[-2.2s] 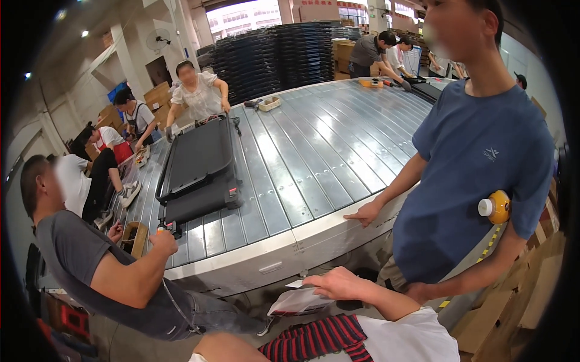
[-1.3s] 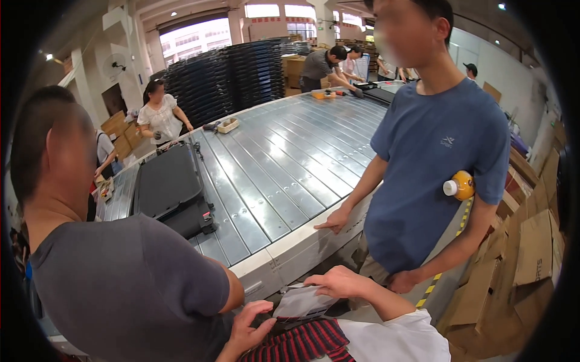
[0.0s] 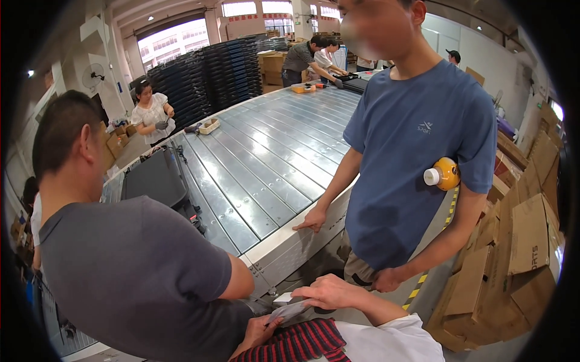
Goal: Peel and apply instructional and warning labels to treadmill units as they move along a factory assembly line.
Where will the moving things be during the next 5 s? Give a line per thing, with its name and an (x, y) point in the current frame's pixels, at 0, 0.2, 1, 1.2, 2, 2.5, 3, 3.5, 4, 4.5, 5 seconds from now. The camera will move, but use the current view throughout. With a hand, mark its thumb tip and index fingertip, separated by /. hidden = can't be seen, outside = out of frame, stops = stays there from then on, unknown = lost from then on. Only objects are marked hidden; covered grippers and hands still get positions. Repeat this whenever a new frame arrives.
white label backing sheets: (289, 311) (294, 311) (301, 330) (297, 336) (291, 359) (293, 354) (291, 350) outside outside outside outside
red and black warning label: (284, 298) (289, 299) (291, 318) (281, 328) (286, 350) (291, 341) (297, 328) (280, 332) (275, 343) (272, 352) (269, 358)
left hand: (281, 321)/(281, 315) (284, 320)/(283, 314) (285, 339)/(284, 334) (281, 349)/(279, 344) outside/(281, 361) (282, 360)/(281, 354) outside/(271, 357) outside outside outside outside
right hand: (305, 305)/(296, 294) (310, 307)/(302, 295) (317, 320)/(303, 313) (309, 327)/(292, 323) (311, 353)/(298, 346) (314, 346)/(304, 337) (318, 333)/(310, 324) (300, 337)/(291, 329) (299, 351)/(283, 340) (297, 361)/(281, 350) outside/(278, 357)

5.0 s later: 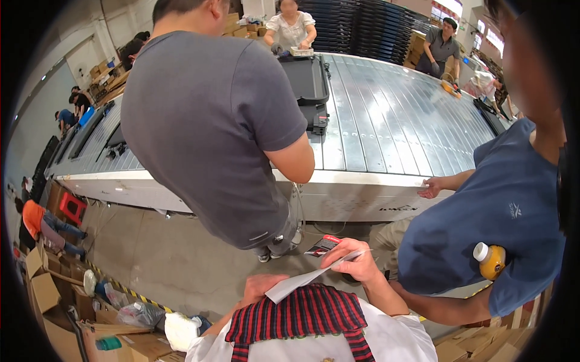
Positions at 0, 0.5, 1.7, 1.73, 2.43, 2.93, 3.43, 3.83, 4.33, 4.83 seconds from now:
white label backing sheets: (304, 281) (314, 282) (298, 285) (294, 287) (259, 305) (282, 305) (299, 307) (292, 306) (285, 311) (292, 313)
red and black warning label: (324, 246) (319, 249) (283, 253) (278, 256) (253, 275) (271, 275) (297, 277) (289, 280) (280, 288) (291, 290)
left hand: (287, 293)/(289, 279) (283, 293)/(285, 282) (272, 300)/(270, 294) (271, 302)/(269, 296) (243, 313)/(243, 306) (258, 315)/(260, 309) (270, 310)/(274, 302) (265, 309)/(269, 301) (256, 316)/(261, 309) (266, 317)/(268, 312)
right hand: (334, 269)/(331, 250) (328, 268)/(326, 253) (311, 317)/(284, 263) (308, 319)/(282, 264) (264, 325)/(262, 284) (279, 320)/(280, 280) (303, 316)/(303, 283) (295, 317)/(298, 286) (285, 324)/(289, 295) (293, 325)/(298, 297)

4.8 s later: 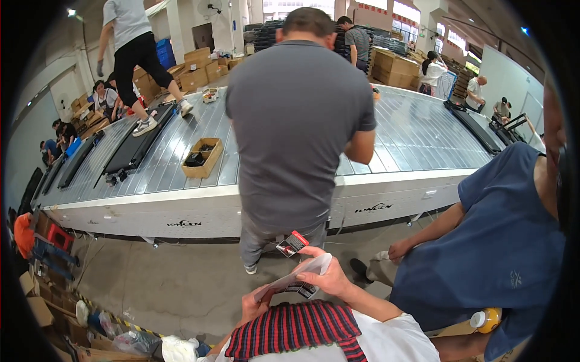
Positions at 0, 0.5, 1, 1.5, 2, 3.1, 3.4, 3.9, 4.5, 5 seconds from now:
white label backing sheets: (295, 276) (282, 276) (288, 249) (311, 200) (305, 199) (313, 187) (321, 174) (332, 159) (322, 136) (327, 139)
red and black warning label: (292, 244) (300, 230) (304, 197) (330, 153) (333, 156) (343, 141) (345, 134) (350, 138) (333, 129) (331, 131)
left hand: (272, 291)/(273, 286) (261, 287)/(261, 282) (269, 266)/(267, 264) (291, 220)/(288, 220) (285, 216)/(283, 215) (303, 194)/(300, 198) (307, 181)/(306, 181) (320, 161)/(322, 159) (314, 135)/(319, 133) (322, 136)/(323, 136)
right hand: (299, 277)/(299, 252) (306, 262)/(308, 238) (310, 226)/(310, 207) (333, 173)/(332, 165) (333, 174)/(333, 168) (345, 150)/(343, 150) (348, 141)/(346, 142) (354, 139)/(353, 142) (335, 132)/(336, 134) (332, 134)/(334, 136)

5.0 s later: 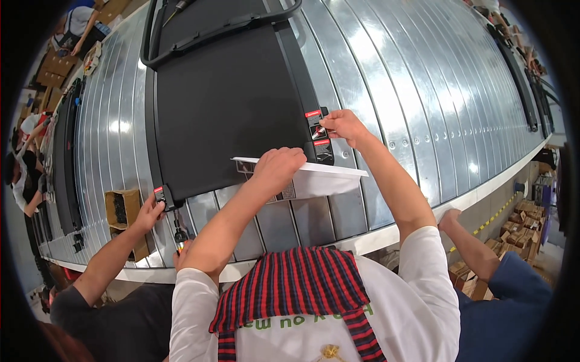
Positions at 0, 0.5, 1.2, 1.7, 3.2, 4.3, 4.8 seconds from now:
white label backing sheets: (306, 178) (309, 182) (305, 183) (303, 181) (198, 185) (117, 240) (124, 257)
red and black warning label: (316, 124) (317, 121) (314, 122) (313, 120) (330, 126) stops
left hand: (295, 165)/(297, 164) (297, 160)/(299, 157) (298, 161)/(301, 158) (298, 157)/(301, 157) (183, 215)/(185, 200) (144, 271)/(150, 243) (149, 289)/(158, 263)
right hand: (320, 122)/(323, 124) (321, 120)/(324, 124) (322, 121)/(324, 124) (324, 121)/(327, 125) (306, 169)/(275, 167) (167, 287)/(163, 276) (173, 292)/(172, 282)

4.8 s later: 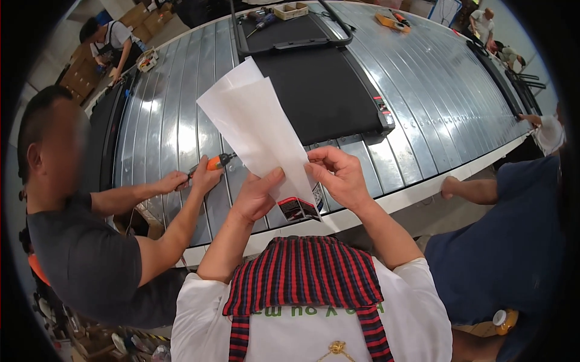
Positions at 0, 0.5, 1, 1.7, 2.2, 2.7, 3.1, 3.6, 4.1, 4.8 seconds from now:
white label backing sheets: (259, 136) (253, 135) (275, 139) (299, 153) (286, 195) (272, 203) (267, 173) (273, 171) (273, 170) (270, 167)
blue QR code label: hidden (315, 142) (263, 179) (264, 167) (265, 159) (278, 128) (263, 127) (264, 126) (264, 124) (261, 122)
left hand: (279, 168)/(286, 154) (251, 161)/(248, 151) (277, 172)/(281, 171) (273, 175)/(274, 177) (257, 207)/(259, 206) (253, 194)/(252, 194) (252, 166)/(255, 165) (258, 160)/(258, 159) (258, 159)/(259, 157) (258, 155)/(258, 154)
right hand: (310, 165)/(307, 159) (332, 132)/(326, 134) (286, 172)/(283, 167) (288, 185)/(286, 181) (288, 161)/(291, 159) (293, 129)/(295, 133) (274, 128)/(277, 131) stops

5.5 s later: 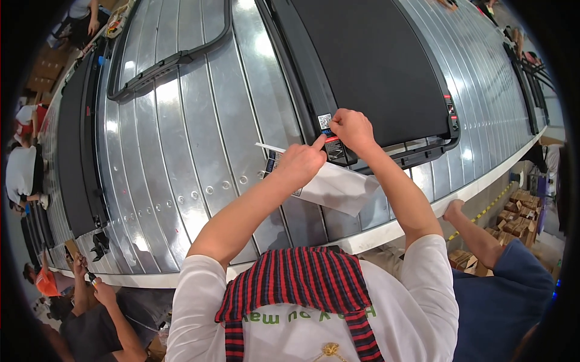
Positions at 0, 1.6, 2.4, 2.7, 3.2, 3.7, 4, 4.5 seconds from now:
white label backing sheets: (328, 184) (182, 249) (176, 282) (168, 288) (124, 283) (114, 272) (107, 262) (128, 271)
red and black warning label: hidden (236, 291) (219, 298) (214, 306) (195, 303) (176, 298) (165, 295) (148, 316)
left hand: (314, 162)/(312, 162) (185, 273)/(196, 252) (193, 295)/(194, 279) (197, 307)/(191, 289) (161, 308)/(161, 293) (144, 299)/(151, 286) (130, 282)/(129, 270) (149, 292)/(151, 281)
right hand: (332, 125)/(335, 121) (227, 276)/(226, 261) (222, 308)/(220, 306) (217, 314)/(215, 312) (175, 309)/(175, 305) (161, 299)/(164, 295) (172, 300)/(171, 297) (155, 318)/(151, 317)

